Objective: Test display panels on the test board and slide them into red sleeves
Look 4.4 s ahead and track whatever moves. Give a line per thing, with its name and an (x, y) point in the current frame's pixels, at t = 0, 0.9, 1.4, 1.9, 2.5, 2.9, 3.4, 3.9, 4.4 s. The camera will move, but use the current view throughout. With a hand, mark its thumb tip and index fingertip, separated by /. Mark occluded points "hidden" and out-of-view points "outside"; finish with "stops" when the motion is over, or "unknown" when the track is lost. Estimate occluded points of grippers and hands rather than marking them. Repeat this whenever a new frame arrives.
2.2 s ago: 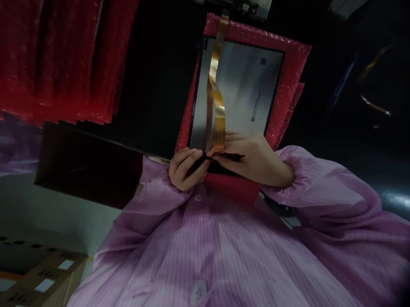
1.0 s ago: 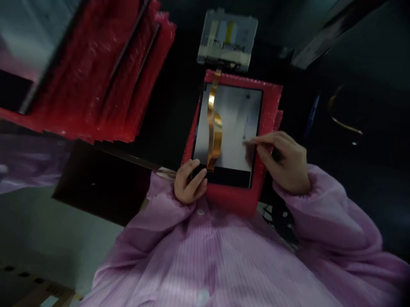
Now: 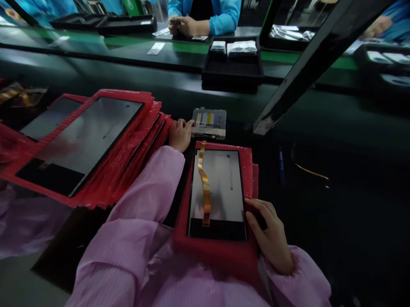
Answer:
tablet display panel: (217, 194) (217, 192) (205, 195) (181, 190) (190, 190) (190, 188) (186, 189) (186, 189) (188, 187)
gold flex ribbon cable: (204, 179) (204, 179) (192, 167) (190, 163) (189, 159) stops
left hand: (189, 130)/(193, 122) (187, 201)/(192, 188) (185, 208)/(194, 190) (154, 212)/(160, 208) (174, 145)/(178, 135) (187, 131)/(192, 122) (192, 134)/(195, 123) stops
right hand: (248, 213)/(245, 202) (245, 225)/(245, 208) (205, 290)/(217, 229) (158, 284)/(161, 220) (174, 262)/(176, 225) (178, 263)/(178, 228) (175, 260)/(174, 228) (169, 263)/(170, 227) (174, 250)/(170, 228)

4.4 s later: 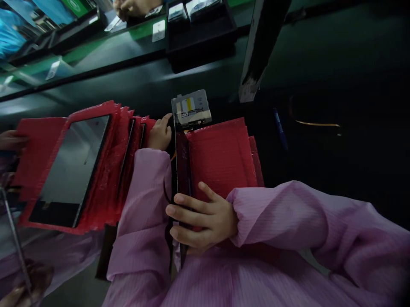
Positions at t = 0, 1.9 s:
tablet display panel: (183, 183) (132, 170)
left hand: (176, 127)/(172, 115) (92, 204)/(109, 191)
right hand: (181, 247)/(168, 231) (184, 206)/(174, 167)

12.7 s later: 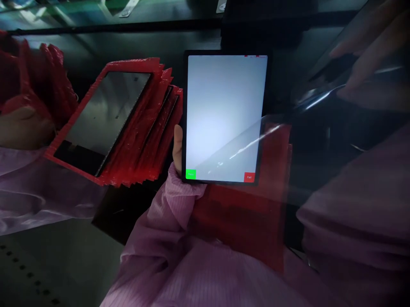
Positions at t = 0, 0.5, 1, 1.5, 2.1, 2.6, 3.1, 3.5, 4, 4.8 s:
tablet display panel: (225, 118) (227, 113) (231, 113) (228, 121) (217, 131) (216, 150) (227, 173) (239, 173) (242, 178) (239, 176)
left hand: (175, 125)/(208, 117) (176, 126)/(207, 118) (180, 125)/(211, 115) (183, 129)/(212, 113) (184, 130)/(203, 121) unknown

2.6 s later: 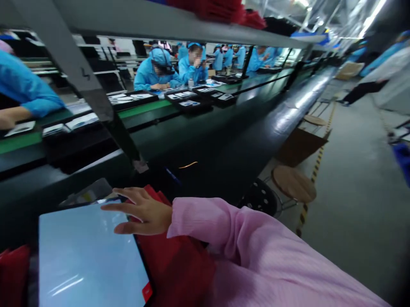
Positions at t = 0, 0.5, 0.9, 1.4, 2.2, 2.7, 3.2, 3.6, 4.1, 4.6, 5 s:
tablet display panel: (90, 264) (127, 263) (130, 253) (141, 250) (139, 252) (136, 252) (136, 251) (168, 232) (162, 220) (157, 235) (150, 237)
gold flex ribbon cable: hidden hidden (92, 268) (92, 268) (92, 268) (92, 268) (92, 268) (92, 268) (92, 268) (92, 268) (118, 253)
right hand: (110, 238)/(101, 210) (94, 207)/(95, 190) (80, 215)/(87, 207) (89, 209)/(92, 205) (91, 207)/(95, 205) (90, 208)/(94, 206) (90, 207)/(94, 204) (135, 190)/(128, 180) (150, 187)/(145, 176) (151, 200)/(149, 191) (158, 284)/(155, 287)

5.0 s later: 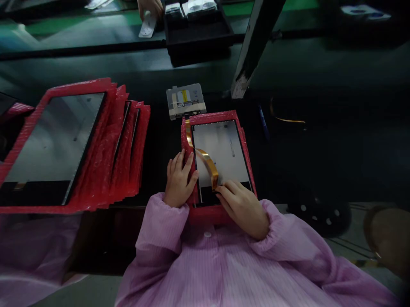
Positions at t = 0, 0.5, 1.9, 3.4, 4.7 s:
tablet display panel: (222, 160) (222, 160) (220, 160) (252, 182) (50, 152)
gold flex ribbon cable: (202, 153) (203, 151) (177, 159) hidden (182, 170)
red bubble-wrap sleeve: (211, 213) (211, 213) (221, 210) hidden (86, 196)
right hand: (219, 195)/(215, 194) (219, 191)/(216, 192) (246, 175)/(250, 181) (330, 245)/(339, 181) (242, 158)/(238, 157)

